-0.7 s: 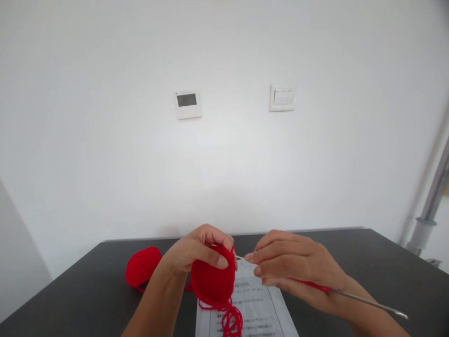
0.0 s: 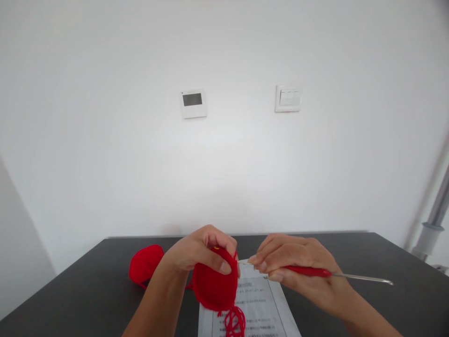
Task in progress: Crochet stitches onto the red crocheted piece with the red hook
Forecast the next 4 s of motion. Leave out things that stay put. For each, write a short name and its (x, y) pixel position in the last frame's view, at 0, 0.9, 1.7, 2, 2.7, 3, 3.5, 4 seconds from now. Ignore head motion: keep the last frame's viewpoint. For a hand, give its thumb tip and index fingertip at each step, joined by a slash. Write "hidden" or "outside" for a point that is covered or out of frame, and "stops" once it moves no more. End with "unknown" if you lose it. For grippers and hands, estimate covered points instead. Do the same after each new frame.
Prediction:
red crocheted piece: (215, 282) (230, 272) (239, 260) (239, 263) (239, 268) (241, 265) (244, 264) (242, 257)
red-handled crochet hook: (311, 271) (312, 271) (306, 269) (309, 264) (317, 264) (314, 272) (297, 278) (291, 287)
loose red yarn strand: (234, 321) (229, 311) (225, 301) (225, 302) (227, 302) (229, 302) (230, 303) (226, 301)
left hand: (231, 277)/(226, 268) (240, 259)/(228, 257) (247, 238)/(247, 228) (244, 240)/(246, 232) (244, 245)/(249, 240) (240, 241)/(247, 239) (240, 239)/(251, 234) (243, 218)/(255, 226)
right hand: (268, 275)/(258, 279) (268, 257)/(256, 259) (265, 251)/(255, 252) (266, 249)/(259, 254) (272, 256)/(265, 265) (268, 255)/(259, 261) (256, 256)/(249, 250) (255, 261)/(251, 249)

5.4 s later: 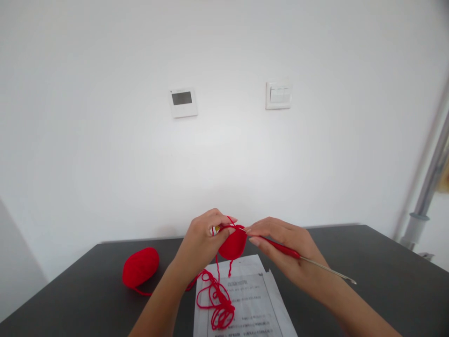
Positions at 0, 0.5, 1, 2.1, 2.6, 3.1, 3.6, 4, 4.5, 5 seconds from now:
red crocheted piece: (232, 243) (234, 258) (240, 275) (237, 256) (238, 258) (228, 267) (214, 264) (206, 269) (206, 274) (220, 270)
red-handled crochet hook: (291, 253) (297, 245) (296, 270) (287, 274) (275, 281) (285, 271) (298, 261) (300, 266) (310, 267) (289, 239)
loose red yarn strand: (218, 300) (217, 301) (219, 304) (218, 297) (220, 297) (217, 305) (217, 303) (216, 310) (222, 312) (217, 308)
left hand: (229, 227)/(239, 231) (234, 236)/(235, 242) (242, 250)/(233, 253) (244, 235)/(246, 213) (250, 234)/(247, 212) (246, 248)/(251, 224) (232, 245)/(239, 227) (224, 252)/(237, 236) (225, 260)/(236, 246) (238, 254)/(229, 250)
right hand: (255, 240)/(244, 242) (256, 239)/(251, 246) (255, 259)/(240, 256) (254, 247)/(245, 242) (244, 254)/(239, 239) (247, 255)/(242, 250) (254, 250)/(247, 249) (256, 261)/(247, 259) (263, 267)/(254, 267) (264, 235)/(259, 239)

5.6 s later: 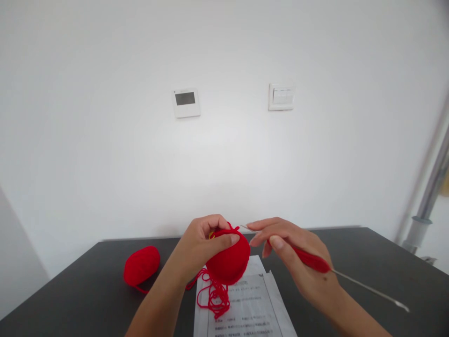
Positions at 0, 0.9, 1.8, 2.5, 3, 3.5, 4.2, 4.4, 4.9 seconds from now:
red crocheted piece: (229, 258) (245, 272) (249, 276) (248, 276) (247, 259) (250, 280) (245, 276) stops
red-handled crochet hook: (314, 262) (300, 264) (301, 264) (308, 272) (307, 271) (312, 266) (302, 269) stops
loose red yarn strand: (216, 297) (218, 299) (221, 299) (219, 288) (230, 315) stops
left hand: (240, 235)/(229, 240) (238, 243)/(239, 252) (240, 246)/(242, 255) (238, 223)/(247, 235) (222, 210)/(223, 221) (245, 252)/(241, 255) stops
right hand: (269, 236)/(256, 246) (253, 243)/(251, 251) (254, 244)/(254, 259) (257, 244)/(256, 256) (260, 239)/(261, 251) (261, 231)/(249, 238) (258, 249)/(255, 264) stops

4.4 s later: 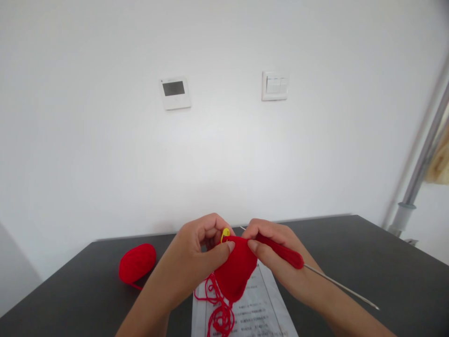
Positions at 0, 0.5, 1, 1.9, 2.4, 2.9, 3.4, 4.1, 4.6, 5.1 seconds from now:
red crocheted piece: (236, 268) (236, 270) (236, 271) (236, 274) (237, 275) (241, 278) (236, 255) (237, 264) (234, 264) (243, 252)
red-handled crochet hook: (293, 259) (293, 259) (293, 260) (291, 260) (290, 262) (294, 263) (299, 250) (290, 249) (286, 253) (299, 260)
loose red yarn strand: (219, 311) (219, 311) (219, 311) (219, 311) (219, 311) (219, 311) (219, 311) (211, 309) (206, 299) (191, 302)
left hand: (232, 243)/(229, 247) (233, 242)/(229, 248) (231, 244)/(230, 251) (232, 248)/(231, 254) (233, 250)/(233, 255) (237, 250)/(230, 252) (233, 233)/(224, 236) (215, 201)/(229, 210) (176, 196)/(191, 185) (219, 223)/(228, 234)
right hand: (249, 242)/(248, 257) (248, 241)/(249, 256) (247, 241)/(251, 257) (246, 242)/(251, 258) (245, 244)/(249, 256) (246, 244)/(248, 256) (254, 221)/(253, 227) (240, 232)/(244, 251) (239, 235)/(240, 252) (249, 226)/(246, 243)

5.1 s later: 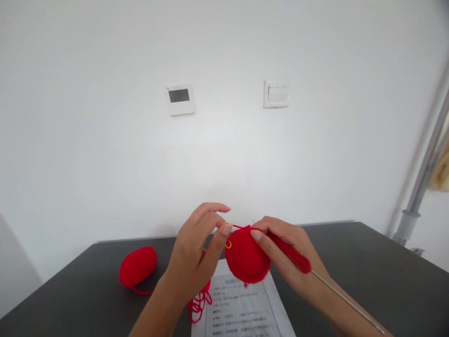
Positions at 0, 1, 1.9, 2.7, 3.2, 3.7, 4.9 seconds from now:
red crocheted piece: (248, 255) (243, 265) (245, 267) (243, 266) (237, 268) (234, 268) (238, 250)
red-handled crochet hook: (301, 263) (351, 284) (338, 281) (309, 259) (308, 246) (314, 251) (286, 279)
loose red yarn strand: (201, 299) (213, 300) (211, 297) (213, 296) (211, 300) (212, 297) (212, 294)
left hand: (225, 226)/(234, 236) (248, 233)/(243, 236) (249, 237)/(250, 230) (244, 240)/(243, 210) (236, 240)/(243, 216) (236, 237)/(243, 220) (240, 224)/(238, 207)
right hand: (253, 230)/(250, 246) (292, 237)/(282, 253) (273, 240)/(267, 250) (259, 245)/(249, 245) (262, 243)/(255, 246) (265, 244)/(256, 251) (251, 243)/(241, 237)

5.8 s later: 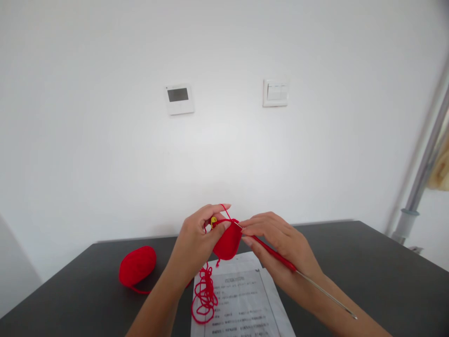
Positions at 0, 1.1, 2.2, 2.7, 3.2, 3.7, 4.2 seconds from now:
red crocheted piece: (227, 241) (224, 256) (242, 243) (231, 260) (220, 256) (204, 264) (203, 264)
red-handled crochet hook: (286, 263) (303, 246) (276, 275) (289, 256) (291, 267) (296, 264) (301, 266)
loose red yarn strand: (205, 294) (204, 298) (211, 301) (205, 299) (205, 297) (198, 305) (200, 305)
left hand: (227, 220)/(231, 208) (231, 233)/(233, 227) (243, 227)/(247, 212) (244, 242)/(250, 228) (234, 235)/(235, 222) (224, 246)/(230, 233) (224, 252)/(227, 238)
right hand: (249, 238)/(239, 239) (256, 240)/(254, 248) (247, 241)/(242, 238) (247, 242)/(243, 249) (246, 248)/(237, 246) (250, 254)/(238, 254) (254, 263)/(243, 266)

